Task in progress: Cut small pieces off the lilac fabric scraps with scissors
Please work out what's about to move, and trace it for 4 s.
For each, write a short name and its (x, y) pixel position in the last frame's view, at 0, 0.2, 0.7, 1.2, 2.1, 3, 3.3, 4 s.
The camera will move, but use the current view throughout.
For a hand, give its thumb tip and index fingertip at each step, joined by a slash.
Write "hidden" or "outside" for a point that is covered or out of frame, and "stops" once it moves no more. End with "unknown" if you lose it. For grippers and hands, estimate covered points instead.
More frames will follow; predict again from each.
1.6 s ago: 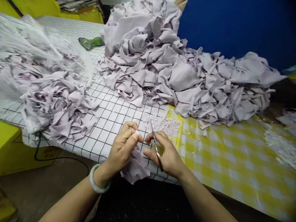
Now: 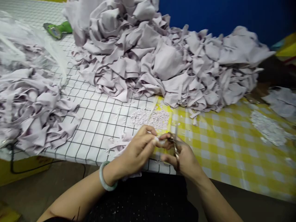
metal scissors: (175, 147) (172, 152) (199, 161) (146, 153) (138, 136) (139, 144) (141, 145) (147, 145)
lilac fabric piece with strap: (126, 153) (122, 155) (131, 163) (122, 158) (120, 171) (126, 167) (128, 166) (131, 165)
left hand: (158, 143)/(164, 151) (145, 158)/(152, 160) (84, 121)/(83, 122) (103, 140)/(108, 143) (113, 164)/(124, 164) (125, 138)/(129, 152) (128, 138)/(131, 153) (138, 140)/(141, 154)
right hand: (156, 153)/(160, 147) (153, 155)/(161, 151) (163, 163)/(174, 160) (129, 157)/(134, 147) (120, 144)/(131, 141) (127, 158)/(142, 151) (131, 154)/(148, 155) (137, 151)/(154, 158)

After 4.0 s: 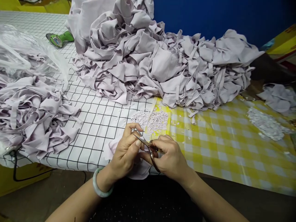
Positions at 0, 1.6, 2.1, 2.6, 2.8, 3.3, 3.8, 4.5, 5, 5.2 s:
metal scissors: (148, 146) (214, 128) (197, 132) (177, 136) (152, 139) (114, 128) (123, 172) (111, 132) (150, 142) (154, 143)
lilac fabric piece with strap: hidden hidden (54, 112) (84, 134) (95, 134) (88, 137) (71, 146) (74, 139) (90, 140) (103, 137)
left hand: (140, 140)/(143, 153) (197, 109)/(199, 99) (75, 115)/(79, 114) (79, 139)/(82, 136) (88, 129)/(92, 126) (95, 149)/(100, 155) (84, 156)/(92, 157) (84, 157)/(100, 163) (123, 131)/(131, 140) (142, 136)/(147, 147)
right hand: (139, 151)/(156, 157) (204, 131)/(207, 131) unknown

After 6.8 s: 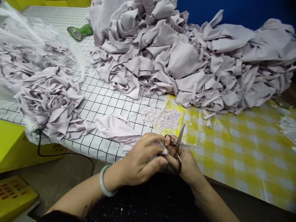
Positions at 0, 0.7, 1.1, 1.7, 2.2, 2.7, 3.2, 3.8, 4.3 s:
metal scissors: (177, 147) (158, 136) (139, 125) (148, 125) (161, 126) (168, 141) (170, 146) (171, 148) (172, 149)
lilac fabric piece with strap: (118, 131) (122, 140) (112, 136) (121, 141) (119, 134) (125, 134) (133, 133) (135, 132) (136, 132)
left hand: (164, 159)/(171, 153) (121, 112)/(122, 113) (95, 160)/(101, 153) (127, 137)/(126, 147) (138, 120)/(142, 132) (157, 132)/(160, 144) (161, 139)/(167, 147) (164, 141)/(171, 150) (168, 142)/(170, 153)
right hand: (158, 153)/(164, 146) (139, 139)/(148, 133) (124, 127)/(132, 122) (131, 128)/(141, 123) (141, 135)/(150, 130) (155, 152)/(170, 151) (157, 156)/(174, 156) (159, 158)/(176, 161) (161, 156)/(178, 163)

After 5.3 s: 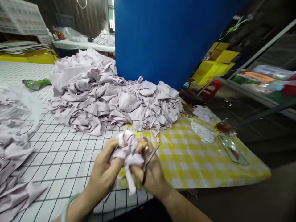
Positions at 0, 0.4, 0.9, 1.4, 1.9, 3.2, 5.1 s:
metal scissors: (148, 162) (185, 116) (188, 159) hidden hidden (179, 156) (179, 156)
lilac fabric piece with strap: (128, 154) (175, 104) hidden hidden hidden hidden hidden
bunch of lilac fabric scraps: (13, 173) (13, 173) (13, 173) outside outside (36, 172) (36, 172)
lilac fabric piece with strap: hidden hidden hidden hidden hidden (71, 181) (105, 194)
left hand: (125, 149)/(129, 144) (171, 119)/(167, 111) (192, 166)/(187, 155) (27, 178)/outside (11, 165)/(8, 155) (66, 167)/(69, 159) (112, 167)/(114, 179)
right hand: (132, 161)/(138, 152) (174, 116)/(179, 116) unknown

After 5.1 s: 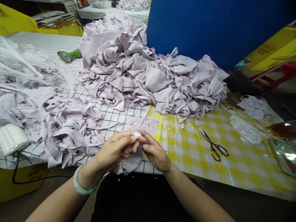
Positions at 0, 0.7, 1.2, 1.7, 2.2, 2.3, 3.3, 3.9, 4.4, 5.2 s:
metal scissors: (212, 145) (218, 137) (229, 147) (165, 148) (160, 149) (160, 148) (161, 147) (167, 148) (171, 133) (185, 148)
lilac fabric piece with strap: (130, 157) hidden hidden (127, 155) (127, 154) (127, 154) (130, 153) (130, 152) (136, 156) (144, 163)
right hand: (139, 145)/(133, 134) (207, 142)/(201, 140) (229, 152)/(229, 151) (156, 157)/(162, 147) (149, 158)/(165, 159) (149, 158)/(164, 158) (149, 153)/(165, 159) (157, 151)/(170, 159) (152, 136)/(159, 132) (164, 153)/(166, 146)

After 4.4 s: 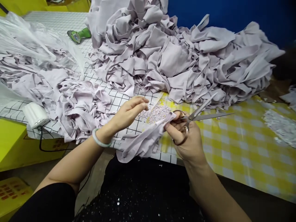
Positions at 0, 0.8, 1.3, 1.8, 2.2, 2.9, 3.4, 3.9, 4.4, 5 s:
metal scissors: (189, 120) (206, 136) (171, 116) (157, 129) (162, 129) (162, 130) (169, 130) (199, 140) (255, 79) (154, 114)
lilac fabric piece with strap: (143, 141) (148, 151) (152, 149) (148, 146) (158, 138) (158, 140) (162, 137) (181, 141) (285, 56) (239, 99)
lilac fabric piece with strap: (121, 109) (121, 109) (121, 109) (121, 109) (121, 109) (121, 109) (121, 109) (121, 109) (121, 109) (124, 119)
left hand: (147, 108)/(151, 114) (136, 136)/(136, 137) (143, 134)/(138, 142) (146, 117)/(149, 131) (152, 118)/(156, 130) (155, 120)/(156, 132) (162, 117)/(161, 128) (164, 135)/(173, 122) (163, 125)/(169, 125) (109, 116)/(113, 117)
right hand: (163, 121)/(172, 119) (175, 140)/(178, 134) (152, 125)/(157, 121) (142, 135)/(147, 132) (152, 133)/(166, 137) (152, 133)/(168, 140) (160, 129)/(177, 140) (177, 138)/(185, 137) (228, 78)/(239, 77) (135, 124)/(144, 120)

